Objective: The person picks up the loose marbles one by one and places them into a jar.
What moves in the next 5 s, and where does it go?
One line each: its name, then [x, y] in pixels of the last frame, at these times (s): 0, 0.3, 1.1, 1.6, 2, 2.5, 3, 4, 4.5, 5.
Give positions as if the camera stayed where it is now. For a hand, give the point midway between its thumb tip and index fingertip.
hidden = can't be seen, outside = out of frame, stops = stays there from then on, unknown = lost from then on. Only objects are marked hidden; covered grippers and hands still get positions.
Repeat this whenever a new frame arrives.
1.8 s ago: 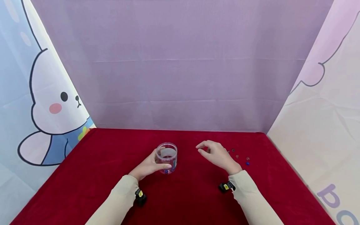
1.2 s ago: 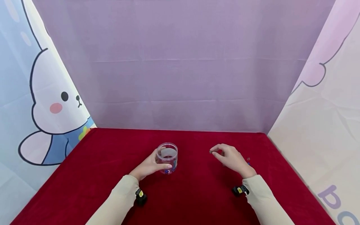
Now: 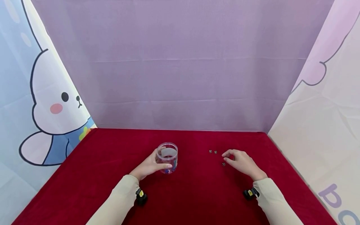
clear greenish glass marble: [224, 164] [224, 164] [224, 164] [224, 164] [224, 164] [224, 163] [223, 161] [219, 156] [214, 154] [208, 152]
right hand: [223, 159] [224, 160] [222, 165] [222, 166] [223, 165] [223, 164] [222, 162] [218, 158] [213, 156] [207, 154]

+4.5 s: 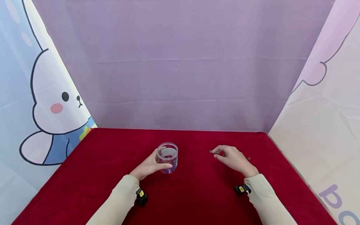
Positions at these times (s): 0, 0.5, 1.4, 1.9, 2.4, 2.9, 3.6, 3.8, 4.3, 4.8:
clear greenish glass marble: [214, 154] [208, 152] [192, 148] [184, 148] [177, 148] [172, 148] hidden hidden hidden hidden
right hand: [213, 156] [207, 154] [190, 150] [182, 150] [174, 150] [171, 150] [171, 149] [172, 149] [177, 150] [184, 151]

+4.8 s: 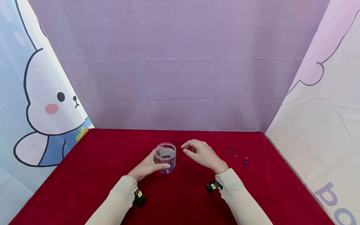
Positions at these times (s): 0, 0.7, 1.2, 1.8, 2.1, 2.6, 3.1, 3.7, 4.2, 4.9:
right hand: [182, 151] [195, 153] [208, 153] [226, 153] [234, 155] [242, 158] [244, 161] stops

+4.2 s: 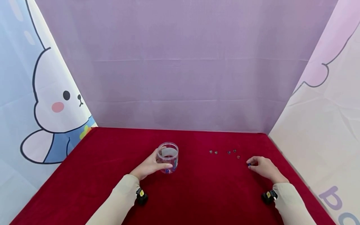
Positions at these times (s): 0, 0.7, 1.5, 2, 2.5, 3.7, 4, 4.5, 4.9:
dark blue glass marble: [249, 164] [248, 162] [242, 156] [237, 154] [227, 153] [197, 146] [188, 146] [179, 147] [175, 149]
right hand: [247, 166] [247, 164] [241, 158] [235, 155] [225, 154] [195, 148] [186, 148] [176, 149] [173, 150]

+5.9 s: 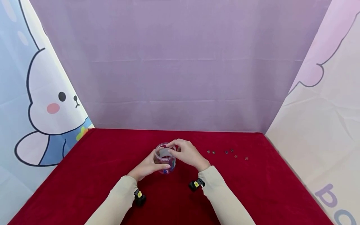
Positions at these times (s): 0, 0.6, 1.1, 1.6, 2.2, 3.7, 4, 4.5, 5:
right hand: [167, 150] [171, 150] [180, 151] [190, 151] [204, 151] [212, 153] stops

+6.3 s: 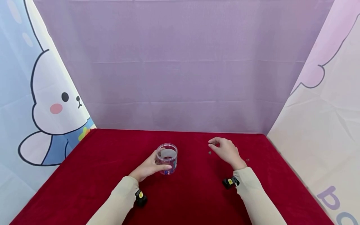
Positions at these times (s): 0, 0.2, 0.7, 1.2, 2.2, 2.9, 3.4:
clear grayish glass marble: [210, 144] [208, 143] [201, 142] [190, 144] [175, 148] [170, 150] hidden
right hand: [208, 145] [206, 144] [199, 144] [189, 145] [172, 150] [168, 152] [168, 151]

